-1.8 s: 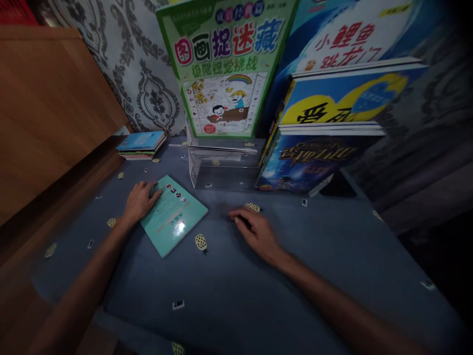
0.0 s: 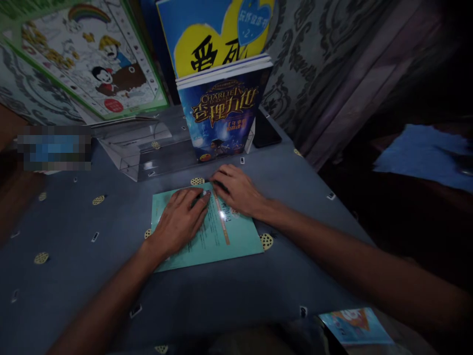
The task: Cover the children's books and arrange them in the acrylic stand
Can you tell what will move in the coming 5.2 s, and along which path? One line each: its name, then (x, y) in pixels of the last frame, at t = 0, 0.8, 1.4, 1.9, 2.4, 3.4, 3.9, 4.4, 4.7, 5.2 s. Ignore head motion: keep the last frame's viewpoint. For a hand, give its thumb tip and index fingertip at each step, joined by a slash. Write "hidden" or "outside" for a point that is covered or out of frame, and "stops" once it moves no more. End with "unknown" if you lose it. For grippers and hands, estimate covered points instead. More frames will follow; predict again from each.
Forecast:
teal Journey to the West children's book: (205, 226) (203, 224) (206, 224) (207, 223) (204, 224) (205, 225) (196, 229) (197, 229) (203, 230) (202, 228)
left hand: (206, 208)/(211, 197) (227, 255)/(234, 231) (239, 264)/(235, 235) (176, 210)/(173, 194) (175, 215)/(167, 203) (171, 212)/(174, 201) (170, 209)/(173, 202) (164, 201)/(173, 199) (157, 190)/(167, 191) (158, 189)/(166, 193)
right hand: (213, 183)/(209, 185) (212, 184)/(208, 185) (211, 187)/(206, 186) (204, 196)/(205, 185) (200, 202)/(208, 185) (201, 202)/(203, 187) (169, 283)/(162, 276) (157, 272)/(143, 268) (159, 236)/(147, 223) (160, 231)/(151, 218)

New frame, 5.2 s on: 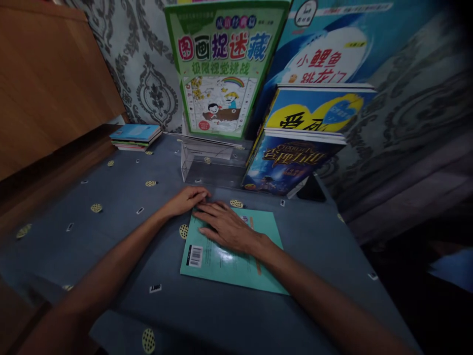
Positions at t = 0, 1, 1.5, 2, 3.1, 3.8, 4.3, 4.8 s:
teal Journey to the West children's book: (234, 244) (233, 242) (238, 237) (237, 238) (231, 250) (225, 253) (224, 239) (217, 235)
left hand: (209, 194)/(209, 200) (217, 208)/(216, 206) (274, 300)/(279, 250) (254, 297)/(274, 278) (278, 286)/(283, 275) (211, 242)/(217, 225) (221, 210)/(221, 198) (222, 208)/(221, 195)
right hand: (198, 229)/(191, 215) (272, 215)/(259, 209) (277, 213)/(264, 204) (277, 214)/(267, 214) (273, 227)/(277, 243) (256, 246)/(256, 253) (262, 227)/(259, 233) (266, 209)/(256, 205)

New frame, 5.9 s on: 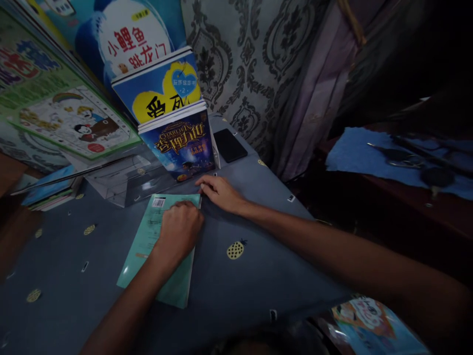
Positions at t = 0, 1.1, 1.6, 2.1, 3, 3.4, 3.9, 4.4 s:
teal Journey to the West children's book: (164, 243) (166, 245) (176, 232) (174, 230) (172, 233) stops
left hand: (193, 210)/(189, 214) (153, 224)/(152, 213) (154, 227)/(152, 221) (192, 268)/(197, 242) (175, 286)/(172, 252) (170, 283)/(172, 262) (183, 281)/(178, 261) (178, 274)/(178, 260)
right hand: (202, 186)/(192, 187) (196, 199)/(188, 199) (190, 206)/(183, 200) (194, 242)/(184, 219) (202, 279)/(181, 238) (205, 284)/(183, 250) (200, 276)/(187, 255) (205, 261)/(184, 249)

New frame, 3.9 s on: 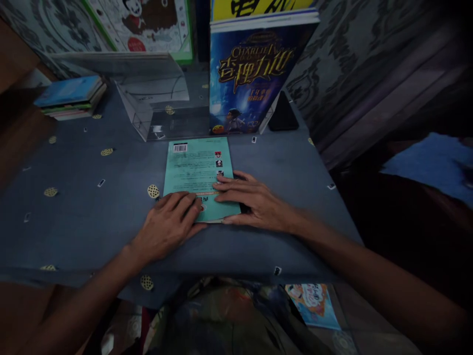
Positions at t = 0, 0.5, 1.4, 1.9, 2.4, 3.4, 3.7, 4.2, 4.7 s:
left hand: (204, 221)/(201, 204) (203, 214)/(203, 202) (190, 206)/(189, 188) (187, 175)/(185, 159) (201, 172)/(204, 156) (207, 177)/(213, 165) (194, 168)/(200, 162) (179, 162)/(184, 152) (177, 163)/(182, 153)
right hand: (222, 222)/(211, 201) (228, 212)/(211, 194) (228, 226)/(213, 199) (226, 228)/(212, 199) (225, 227)/(213, 200) (229, 184)/(217, 177) (227, 186)/(216, 179) (226, 190)/(215, 182) (225, 190)/(215, 181)

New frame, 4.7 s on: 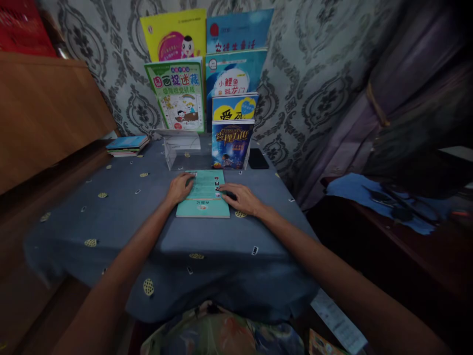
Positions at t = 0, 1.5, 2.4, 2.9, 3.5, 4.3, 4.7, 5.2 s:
teal Journey to the West children's book: (203, 192) (206, 189) (213, 197) (212, 198) (211, 200) (207, 193) (213, 164) (213, 179)
left hand: (192, 181)/(195, 176) (182, 182)/(194, 176) (220, 212)/(206, 211) unknown
right hand: (222, 195)/(215, 191) (224, 195)/(218, 191) (228, 189)/(225, 193) (243, 183)/(239, 184) (234, 185)/(230, 186) (237, 195)/(232, 192) (229, 174)/(225, 171) (233, 164)/(227, 170)

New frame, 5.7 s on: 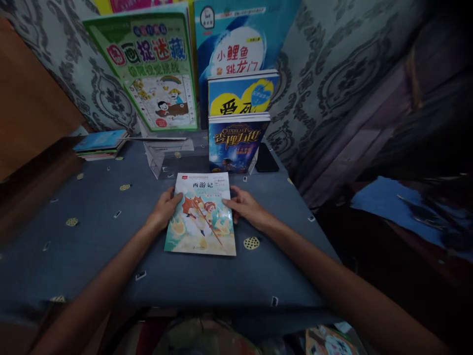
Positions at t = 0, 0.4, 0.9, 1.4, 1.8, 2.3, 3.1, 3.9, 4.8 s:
left hand: (185, 192)/(184, 189) (182, 190)/(184, 184) (188, 190)/(191, 184) (195, 195)/(199, 189) (222, 258)/(236, 236) (223, 251)/(238, 240) (224, 252)/(237, 240) (221, 243)/(235, 234) (192, 185)/(193, 182)
right hand: (218, 202)/(217, 190) (226, 199)/(224, 191) (207, 196)/(204, 183) (220, 189)/(211, 181) (219, 190)/(211, 180) (219, 191)/(212, 182) (223, 204)/(217, 192) stops

